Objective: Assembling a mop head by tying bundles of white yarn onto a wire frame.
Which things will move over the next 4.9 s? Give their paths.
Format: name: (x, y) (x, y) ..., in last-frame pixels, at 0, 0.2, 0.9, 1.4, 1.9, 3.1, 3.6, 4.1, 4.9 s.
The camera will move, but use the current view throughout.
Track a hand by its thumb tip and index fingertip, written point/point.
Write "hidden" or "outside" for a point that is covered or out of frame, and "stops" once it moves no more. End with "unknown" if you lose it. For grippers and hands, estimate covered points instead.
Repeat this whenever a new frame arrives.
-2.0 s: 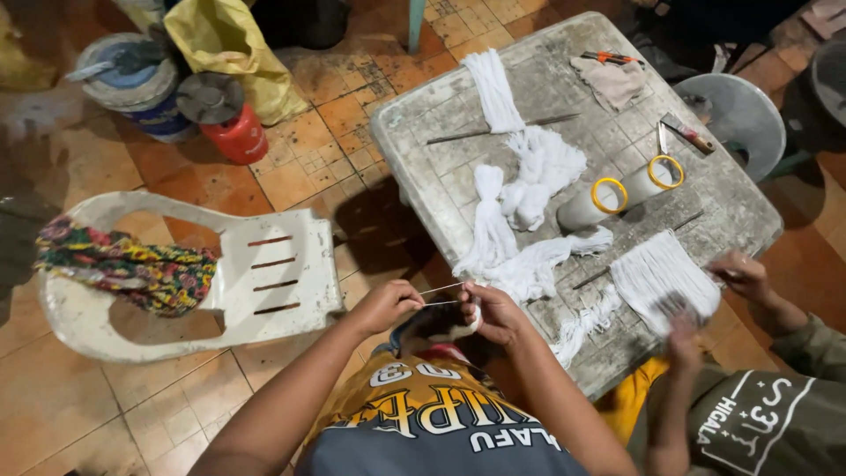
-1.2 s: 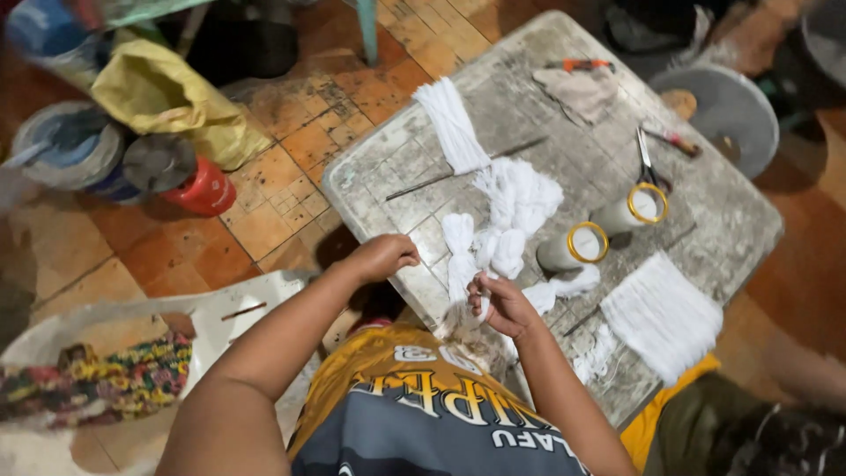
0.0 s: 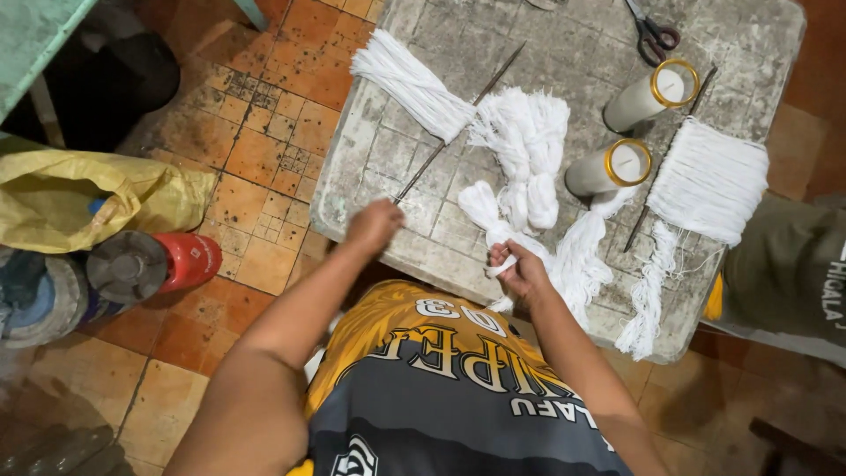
small bunch of white yarn strands: (501, 267) (501, 266) (479, 236) (462, 219) (454, 210) (528, 229) (502, 268) (552, 231) (560, 227)
left hand: (403, 232)/(402, 231) (418, 236)/(416, 233) (375, 179)/(373, 180) (374, 165)/(367, 167) (370, 170)/(353, 156) (503, 224)/(504, 208) (515, 254)/(520, 245) (513, 216)/(515, 212) (520, 215)/(516, 207)
right hand: (507, 241)/(502, 246) (507, 241)/(502, 245) (450, 239)/(455, 238) (429, 223)/(435, 219) (424, 225)/(425, 220) (501, 215)/(510, 213) (503, 231)/(492, 234) (525, 222)/(521, 221) (532, 218)/(527, 211)

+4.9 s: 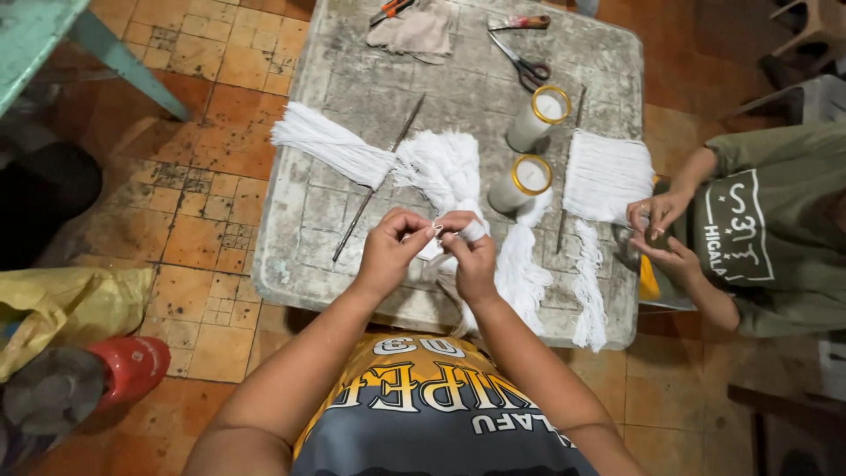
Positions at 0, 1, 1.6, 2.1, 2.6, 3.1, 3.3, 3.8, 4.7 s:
small bunch of white yarn strands: (469, 234) (451, 249) (454, 264) (438, 265) (446, 268) (405, 255) (414, 250) (424, 271) (438, 267)
left hand: (433, 230)/(429, 224) (441, 252)/(447, 241) (372, 240)/(375, 231) (399, 233)/(401, 228) (329, 204)/(328, 202) (382, 259)/(387, 251) (388, 250)/(390, 239) (359, 251)/(361, 255) (340, 243)/(342, 241)
right hand: (442, 231)/(438, 226) (434, 235)/(431, 198) (438, 278)/(440, 259) (415, 288)/(420, 261) (420, 289)/(429, 256) (376, 275)/(383, 234) (391, 256)/(389, 250) (430, 239)/(425, 240) (467, 245)/(462, 246)

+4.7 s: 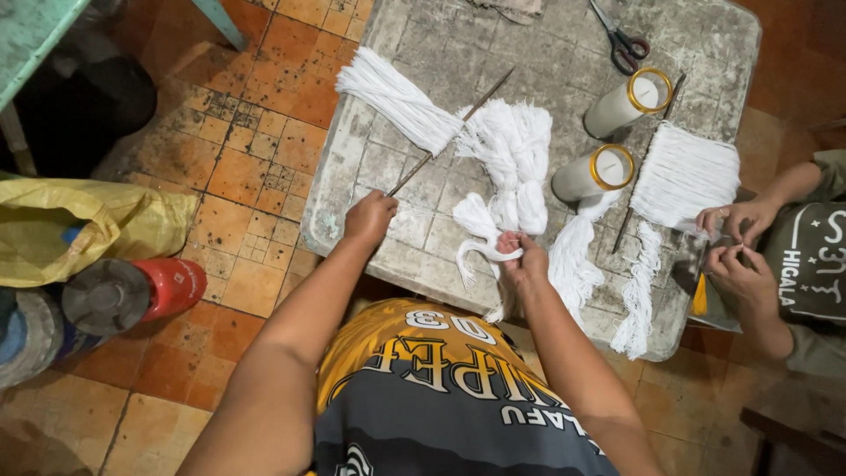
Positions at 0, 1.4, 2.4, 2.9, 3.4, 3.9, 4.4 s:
small bunch of white yarn strands: (486, 251) (500, 217) (509, 206) (511, 205) (496, 208) (547, 222) (490, 252)
left hand: (394, 212)/(395, 209) (485, 200)/(495, 187) (473, 192)/(470, 187) (478, 194)/(475, 193) (484, 193)/(483, 185) (474, 216)/(472, 208) (456, 219)/(456, 212)
right hand: (522, 234)/(516, 233) (477, 206)/(487, 207) (480, 198)/(482, 198) (481, 196)/(486, 192) (517, 187)/(509, 196) (620, 184)/(625, 158) (469, 275)/(480, 256)

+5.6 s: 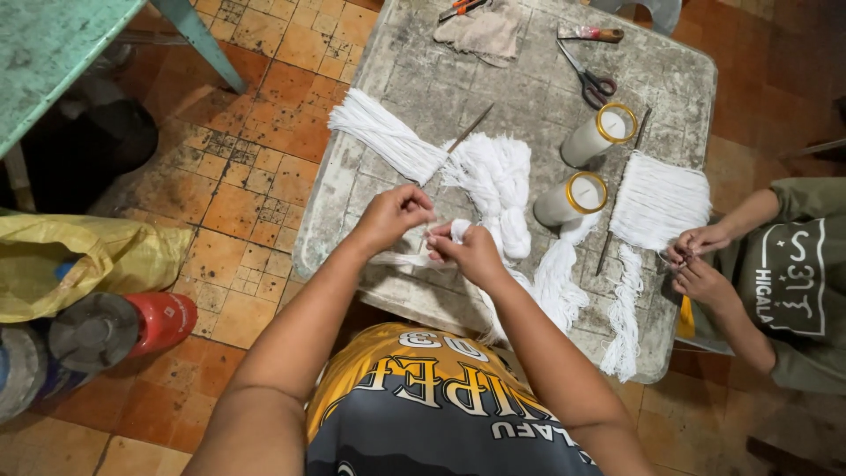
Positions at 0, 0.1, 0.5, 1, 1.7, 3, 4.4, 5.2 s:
small bunch of white yarn strands: (452, 238) (455, 235) (474, 267) (471, 289) (471, 289) (485, 219) (491, 214) (493, 233)
left hand: (434, 221)/(432, 209) (434, 207)/(442, 197) (412, 234)/(409, 241) (360, 249)/(358, 244) (384, 261)/(379, 262) (457, 220)/(458, 210) (458, 209)/(457, 206) (478, 219)/(478, 212)
right hand: (427, 242)/(426, 237) (431, 244)/(431, 239) (475, 234)/(473, 236) (494, 255)/(489, 256) (487, 252)/(482, 253) (455, 213)/(462, 213) (462, 207)/(466, 201) (458, 249)/(458, 247)

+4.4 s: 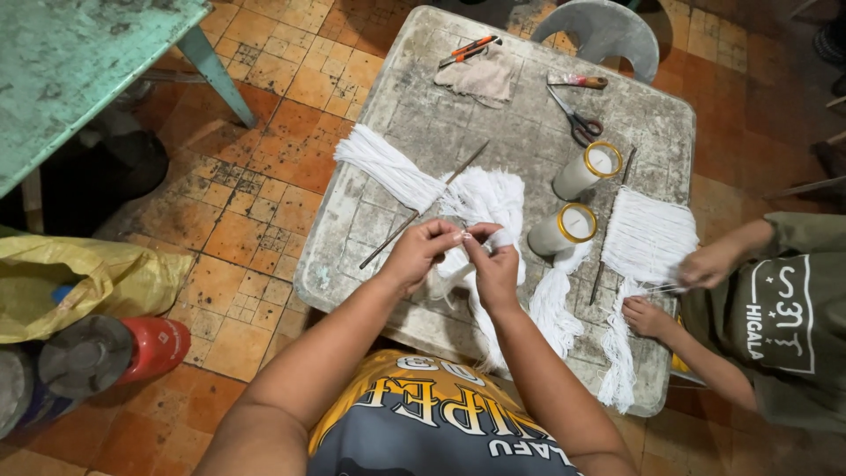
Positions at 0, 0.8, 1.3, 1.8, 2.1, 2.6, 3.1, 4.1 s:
small bunch of white yarn strands: (494, 242) (496, 259) (521, 262) (482, 299) (481, 299) (456, 239) (460, 250) (491, 302)
left hand: (464, 236)/(462, 233) (481, 247)/(482, 240) (437, 266)/(435, 265) (437, 261)/(431, 265) (393, 198)/(402, 206) (435, 213)/(434, 217) (449, 230)/(471, 231) (354, 270)/(353, 270)
right hand: (467, 235)/(471, 230) (463, 273)/(463, 272) (489, 275)/(499, 268) (458, 323)/(476, 282) (457, 325)/(474, 285) (428, 242)/(434, 213) (443, 260)/(448, 260) (490, 266)/(487, 267)

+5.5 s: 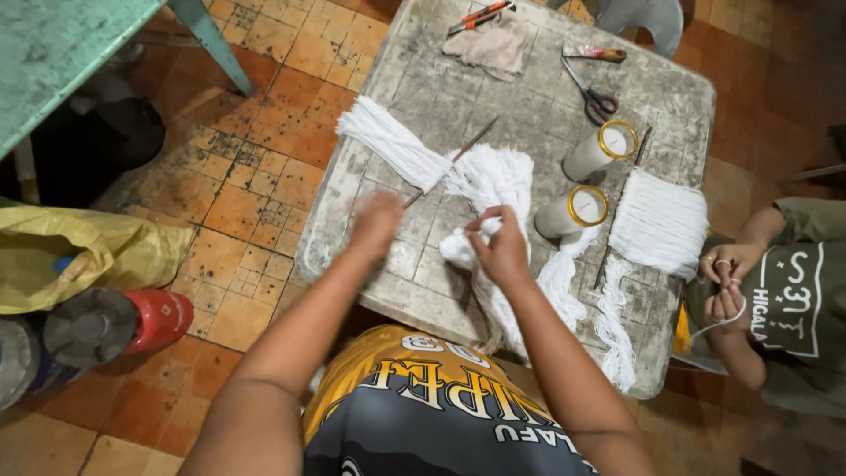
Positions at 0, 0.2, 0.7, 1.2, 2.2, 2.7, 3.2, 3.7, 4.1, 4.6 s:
small bunch of white yarn strands: (489, 230) (478, 226) (507, 222) (456, 270) (516, 219) (500, 225) (554, 237) (491, 271) (482, 282) (470, 254)
left hand: (394, 214)/(398, 218) (464, 216)/(473, 214) (473, 217)/(471, 212) (477, 212)/(475, 205) (476, 209)/(475, 202) (485, 211)/(485, 203) (482, 230)/(480, 224) (448, 252)/(448, 250) (443, 226)/(445, 231) (360, 180)/(370, 178)
right hand: (465, 235)/(473, 227) (459, 230)/(468, 222) (473, 215)/(475, 212) (477, 219)/(472, 219) (475, 210)/(483, 203) (518, 207)/(509, 216) (595, 198)/(599, 175) (467, 289)/(484, 289) (459, 308)/(469, 294) (446, 265)/(454, 239)

